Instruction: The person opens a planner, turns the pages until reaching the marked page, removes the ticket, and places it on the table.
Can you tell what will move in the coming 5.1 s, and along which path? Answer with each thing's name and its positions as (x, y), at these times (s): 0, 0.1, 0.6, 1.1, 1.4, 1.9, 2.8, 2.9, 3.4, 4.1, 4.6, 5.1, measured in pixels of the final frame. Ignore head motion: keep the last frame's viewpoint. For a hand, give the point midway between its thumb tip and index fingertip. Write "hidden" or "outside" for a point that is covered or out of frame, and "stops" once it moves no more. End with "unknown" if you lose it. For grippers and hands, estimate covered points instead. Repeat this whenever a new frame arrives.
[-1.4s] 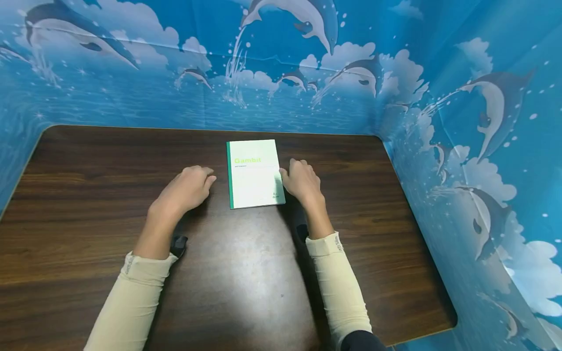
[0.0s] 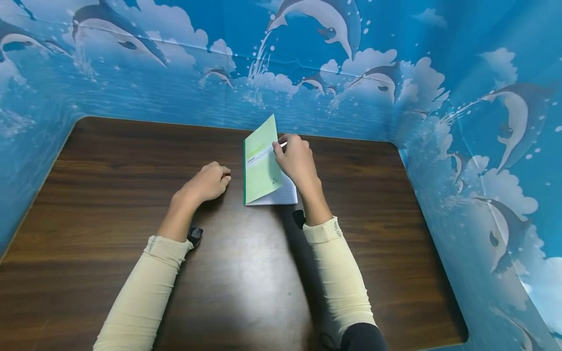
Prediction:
green-covered lined notebook: (265, 171) (263, 172) (251, 177) (242, 169) (241, 167) (242, 170) stops
left hand: (223, 174) (217, 174) (196, 173) (182, 171) (177, 170) (182, 177) stops
right hand: (268, 143) (261, 141) (221, 138) (209, 160) (213, 174) (219, 181) (254, 158) (261, 155) (276, 149) (274, 150) (278, 149) (281, 152)

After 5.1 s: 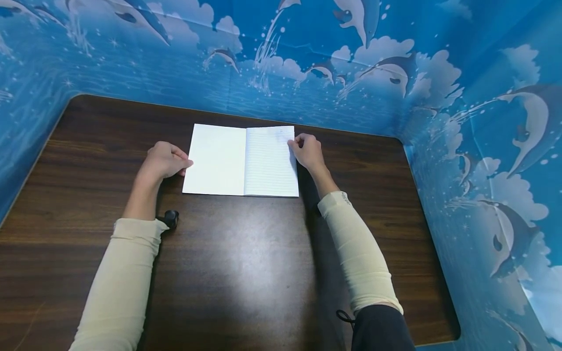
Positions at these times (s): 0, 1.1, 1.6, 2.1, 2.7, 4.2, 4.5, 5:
right hand: (285, 143) (263, 117) (227, 109) (197, 119) (189, 136) (203, 138) (233, 124) (273, 128)

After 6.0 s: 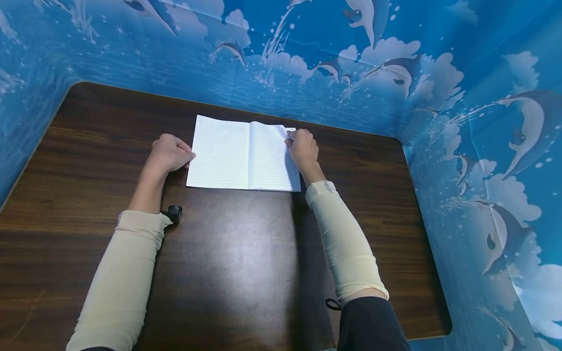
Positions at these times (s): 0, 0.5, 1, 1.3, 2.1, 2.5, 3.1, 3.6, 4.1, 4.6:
right hand: (281, 136) (284, 140) (287, 134) (279, 124) (234, 104) (218, 107) (205, 126) (194, 140) (193, 142) (196, 146)

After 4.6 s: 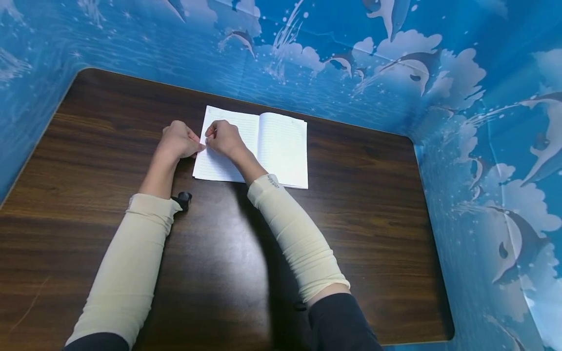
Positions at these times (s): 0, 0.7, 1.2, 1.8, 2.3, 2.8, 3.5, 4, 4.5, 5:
right hand: (203, 138) (254, 116) (286, 119) (291, 130) (291, 131) (292, 129) (299, 126) (290, 109) (267, 95) (237, 93)

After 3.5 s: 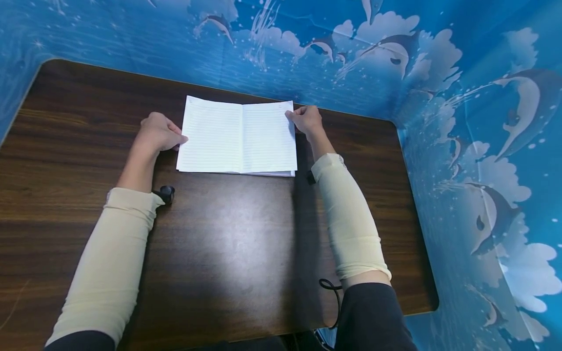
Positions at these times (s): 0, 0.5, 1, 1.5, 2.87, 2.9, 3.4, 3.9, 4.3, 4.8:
right hand: (283, 115) (273, 98) (248, 83) (216, 83) (186, 115) (185, 115) (179, 119) (181, 122) (214, 108) (253, 98)

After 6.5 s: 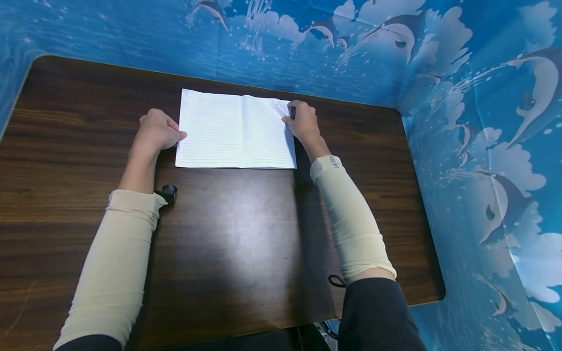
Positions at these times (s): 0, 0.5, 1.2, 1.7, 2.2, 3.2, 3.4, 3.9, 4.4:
right hand: (279, 111) (282, 112) (283, 103) (271, 86) (250, 74) (191, 96) (190, 103) (184, 111) (182, 113)

